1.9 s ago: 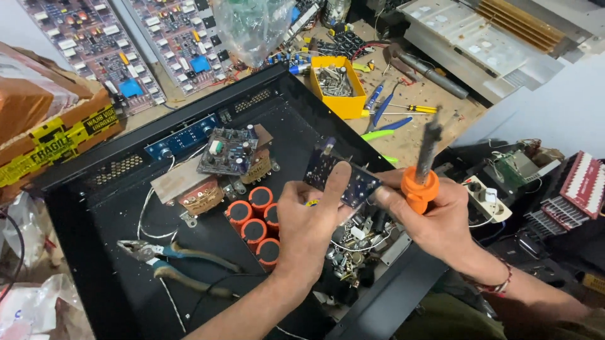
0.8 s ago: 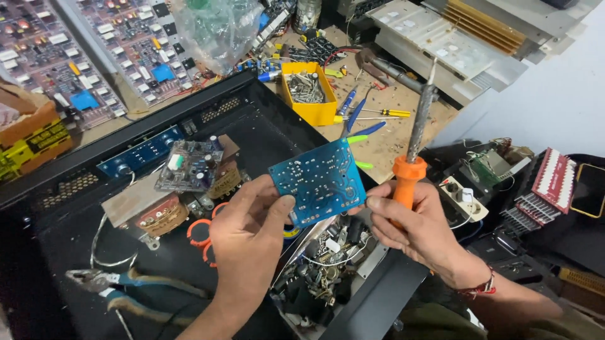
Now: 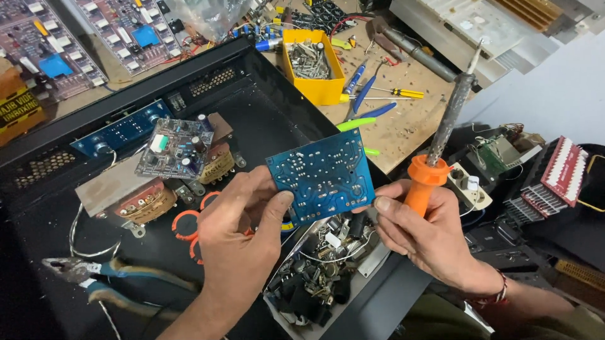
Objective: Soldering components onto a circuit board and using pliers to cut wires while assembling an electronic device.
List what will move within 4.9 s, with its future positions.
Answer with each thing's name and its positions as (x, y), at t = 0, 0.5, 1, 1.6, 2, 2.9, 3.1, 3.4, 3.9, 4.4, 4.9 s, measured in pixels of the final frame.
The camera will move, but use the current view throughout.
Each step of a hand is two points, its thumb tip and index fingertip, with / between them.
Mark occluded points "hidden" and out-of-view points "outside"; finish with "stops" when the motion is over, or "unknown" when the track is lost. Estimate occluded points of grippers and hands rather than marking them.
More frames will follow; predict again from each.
small circuit board with blue underside: (320, 177) (321, 177) (326, 178) (335, 176) (334, 181) (332, 184) stops
orange-handled soldering iron: (429, 168) (425, 169) (435, 174) (440, 180) (429, 178) (425, 176) (426, 177) (430, 178) (435, 179) stops
left hand: (285, 198)/(278, 168) (284, 198)/(276, 167) (288, 199)/(282, 168) (326, 230)/(287, 159) (327, 230)/(288, 160) (326, 232)/(291, 157) (327, 232)/(290, 160) (329, 231)/(292, 162) (328, 236)/(293, 160) (334, 238)/(296, 162) (332, 238)/(295, 163)

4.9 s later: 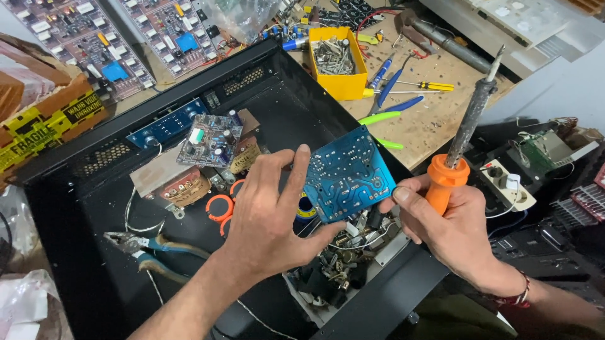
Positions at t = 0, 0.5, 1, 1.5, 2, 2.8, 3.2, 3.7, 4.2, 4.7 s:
small circuit board with blue underside: (347, 175) (348, 175) (349, 175) (348, 172) (351, 172) (356, 188) (351, 195) (350, 193) stops
orange-handled soldering iron: (449, 167) (448, 167) (450, 164) (445, 137) (450, 144) (439, 128) (447, 129) (440, 118) (437, 120) (432, 119)
left hand: (345, 223)/(308, 150) (344, 225)/(310, 152) (345, 228)/(310, 153) (341, 225)/(318, 155) (348, 236)/(305, 151) (317, 182)/(317, 231) (304, 171)/(319, 235) (301, 169)/(322, 235) (306, 172)/(319, 237) (306, 172)/(319, 238)
right hand: (403, 191)/(394, 196) (404, 191)/(394, 198) (404, 190)/(395, 197) (403, 171)/(398, 195) (408, 180)/(403, 194) (398, 162)/(396, 164) (397, 160)/(397, 167) (395, 153)/(393, 164) (393, 154)/(392, 166) (390, 154)/(389, 168)

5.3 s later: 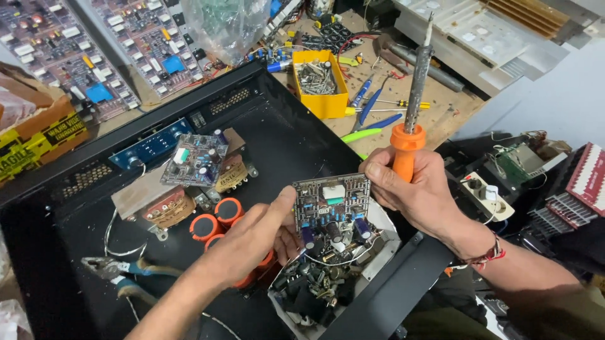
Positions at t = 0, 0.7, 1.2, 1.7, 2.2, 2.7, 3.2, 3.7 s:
small circuit board with blue underside: (332, 206) (328, 208) (327, 209) (328, 211) (332, 214) (337, 224) (345, 233) (336, 227)
orange-handled soldering iron: (408, 135) (402, 134) (397, 133) (403, 136) (406, 137) (409, 187) (425, 168) (405, 180)
orange-handled cutting pliers: (450, 270) (450, 270) (450, 270) (450, 270) (450, 270) (450, 270) (494, 318) (521, 338)
left hand: (293, 189)/(299, 250) (302, 257)/(281, 181) (307, 249)/(284, 187) (303, 243)/(291, 191) (303, 262)/(288, 195) outside outside/(485, 310) outside
right hand: (372, 167)/(368, 179) (362, 166)/(363, 180) (359, 168)/(364, 184) (365, 168)/(364, 181) (367, 168)/(368, 179) (376, 193)/(388, 200) (379, 199)/(386, 207) (370, 194)/(373, 202)

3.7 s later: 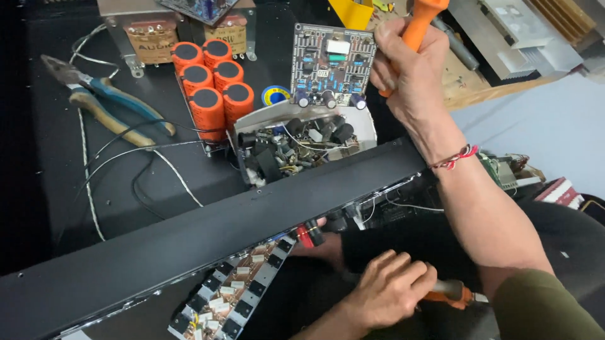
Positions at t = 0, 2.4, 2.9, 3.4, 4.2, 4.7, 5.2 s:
small circuit board with blue underside: (333, 66) (366, 59) (422, 47) (415, 54) (406, 75) (395, 85) (390, 96)
orange-handled soldering iron: (423, 14) outside outside outside outside (443, 24) (436, 53)
right hand: (380, 28)/(380, 43) (413, 15)/(412, 29) (464, 1)/(461, 13) (435, 2)/(451, 30) (416, 32)/(436, 48) (415, 47)/(410, 61) (413, 85)/(407, 85)

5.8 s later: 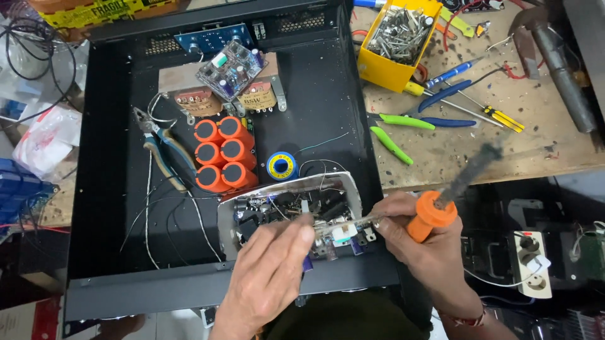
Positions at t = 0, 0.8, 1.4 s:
left hand: (299, 241)/(307, 227) (296, 253)/(301, 218) (303, 251)/(299, 210)

